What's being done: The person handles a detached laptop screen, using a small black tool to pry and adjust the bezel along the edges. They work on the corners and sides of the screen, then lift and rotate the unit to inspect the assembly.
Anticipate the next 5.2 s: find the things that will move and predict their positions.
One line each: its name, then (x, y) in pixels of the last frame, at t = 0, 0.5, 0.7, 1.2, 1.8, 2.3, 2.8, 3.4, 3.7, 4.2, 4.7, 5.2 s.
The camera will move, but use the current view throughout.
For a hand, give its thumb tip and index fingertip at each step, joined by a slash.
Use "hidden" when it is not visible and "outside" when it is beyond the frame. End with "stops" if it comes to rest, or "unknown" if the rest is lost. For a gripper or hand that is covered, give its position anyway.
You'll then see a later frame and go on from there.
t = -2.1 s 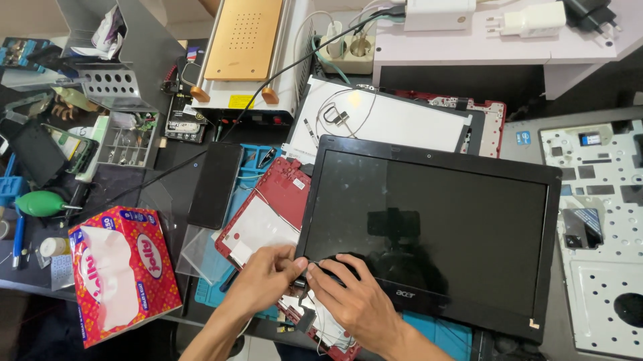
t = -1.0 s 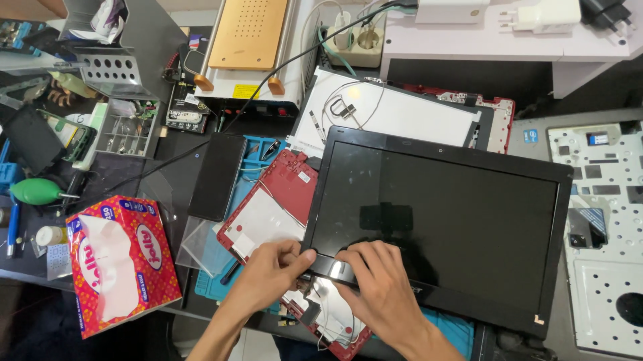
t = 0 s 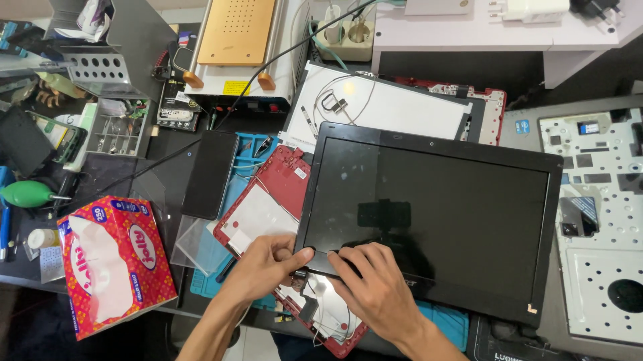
black Acer laptop screen assembly: (426, 222) (425, 222) (424, 222) (423, 219) (422, 220) (425, 222) (427, 226) (430, 225) (433, 226) (428, 233) (430, 199) (429, 193)
left hand: (312, 251)/(310, 263) (310, 249)/(291, 267) (317, 258)/(304, 264) (314, 248)/(307, 263) (306, 225)/(293, 244) (308, 214)/(311, 224) (311, 172)/(312, 194) (324, 146)/(321, 168) (339, 132)/(329, 155) (320, 138)/(323, 153) (284, 135)/(295, 143) (273, 121)/(281, 149)
right hand: (333, 284)/(333, 256) (343, 284)/(335, 259) (348, 283)/(334, 260) (345, 284)/(332, 263) (341, 290)/(333, 268) (339, 299)/(334, 274) (342, 307)/(336, 282) (339, 301)/(338, 284) (342, 298)/(343, 284) (337, 298)/(337, 286) (369, 131)/(388, 86) (340, 123)/(360, 116)

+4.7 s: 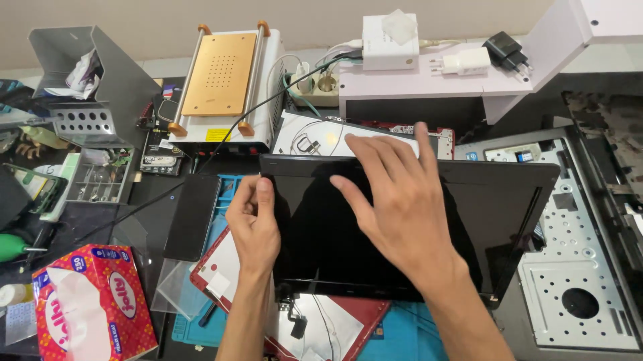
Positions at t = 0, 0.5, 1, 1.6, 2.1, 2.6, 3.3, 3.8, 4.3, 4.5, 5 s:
black Acer laptop screen assembly: (400, 233) (396, 229) (395, 224) (389, 224) (389, 226) (389, 230) (381, 229) (375, 224) (378, 216) (378, 220) (377, 223)
left hand: (265, 181)/(275, 188) (254, 170)/(262, 194) (251, 162)/(265, 181) (293, 163)/(276, 163) (305, 152)/(304, 145) (316, 151)/(312, 151) (343, 126)/(327, 156) (377, 127)/(358, 153) (382, 121)/(361, 149) (413, 125)/(387, 152) (469, 133)/(430, 162)
right hand: (340, 179)/(354, 141) (315, 172)/(332, 164) (315, 165)/(331, 159) (317, 162)/(335, 160) (322, 160)/(339, 156) (327, 152)/(337, 152) (366, 147)/(376, 153) (389, 153)/(397, 157) (503, 149)/(489, 154) (503, 151)/(486, 155) (500, 154)/(479, 159)

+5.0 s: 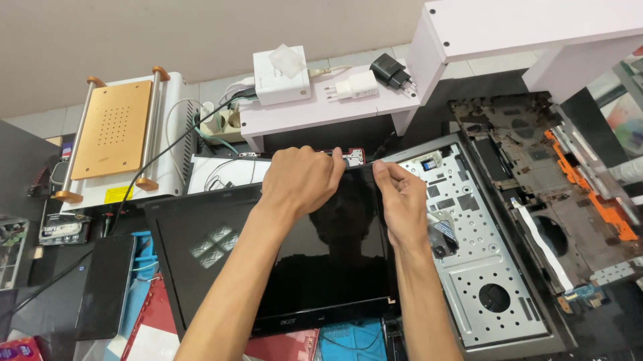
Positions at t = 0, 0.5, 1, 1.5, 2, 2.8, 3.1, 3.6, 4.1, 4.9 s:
black Acer laptop screen assembly: (278, 253) (279, 252) (275, 249) (272, 254) (264, 248) (266, 250) (269, 251) (261, 261) (264, 260) (255, 262)
left hand: (341, 152)/(318, 183) (356, 181)/(344, 173) (361, 166)/(348, 165) (363, 154)/(355, 159) (361, 148)/(343, 161) (358, 153)/(344, 162) (370, 244)/(371, 229) (346, 330)/(349, 299) (341, 331)/(344, 299) (349, 334)/(358, 304)
right hand: (377, 164)/(365, 170) (375, 165)/(362, 173) (369, 182)/(362, 182) (365, 208)/(369, 205) (366, 231)/(368, 231) (378, 281)/(381, 292) (383, 281)/(383, 289) (395, 284)/(389, 290) (404, 302)/(403, 326) (433, 318)/(436, 320)

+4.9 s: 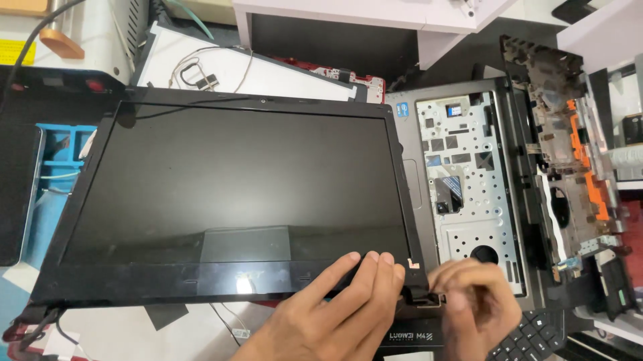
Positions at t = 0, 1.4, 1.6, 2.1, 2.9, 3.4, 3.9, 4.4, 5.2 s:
black Acer laptop screen assembly: (246, 191) (261, 198) (262, 201) (270, 202) (261, 200) (275, 203) (279, 205) (275, 200) (277, 198)
left hand: (374, 302)/(393, 269) (400, 303)/(414, 279) (417, 308)/(427, 287) (429, 322)/(435, 301) (436, 323)/(442, 319) (425, 312)/(431, 293) (434, 311)/(435, 303) (426, 309)/(426, 300) (429, 326)/(427, 309)
right hand: (456, 291)/(453, 292) (401, 301)/(431, 288) (426, 332)/(437, 295) (428, 343)/(448, 296) (426, 316)/(465, 300) (441, 336)/(460, 300) (460, 345)/(453, 314) (452, 351)/(448, 301) (468, 302)/(473, 305)

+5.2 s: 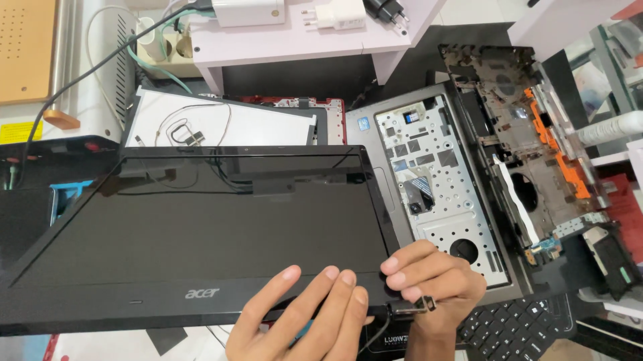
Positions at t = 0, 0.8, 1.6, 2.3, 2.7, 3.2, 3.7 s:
black Acer laptop screen assembly: (219, 223) (216, 220) (216, 220) (223, 229) (233, 231) (241, 231) (243, 231)
left hand: (363, 313)/(355, 298) (371, 303)/(371, 300) (370, 309)/(369, 310) (361, 318)/(366, 318) (349, 333)/(355, 321) (320, 337)/(315, 343) (335, 304)/(339, 305)
right hand: (405, 288)/(414, 290) (407, 285)/(419, 289) (383, 259)/(397, 248) (382, 226)/(377, 217) (369, 195)/(354, 208) (366, 199)/(347, 208) (367, 204)/(350, 210)

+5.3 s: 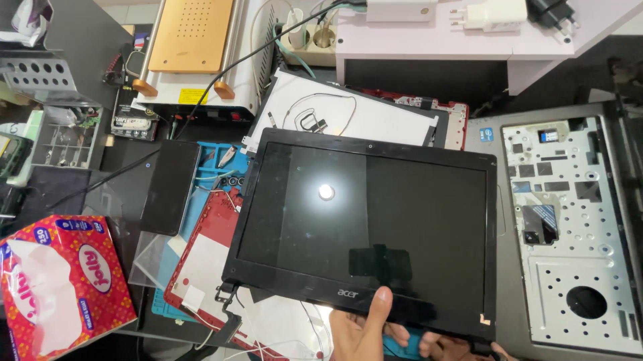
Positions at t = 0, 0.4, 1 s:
left hand: (385, 288)/(374, 288) (390, 291)/(382, 297) (362, 293)/(372, 297)
right hand: (463, 334)/(428, 332) (438, 345)/(412, 335) (420, 316)/(413, 307)

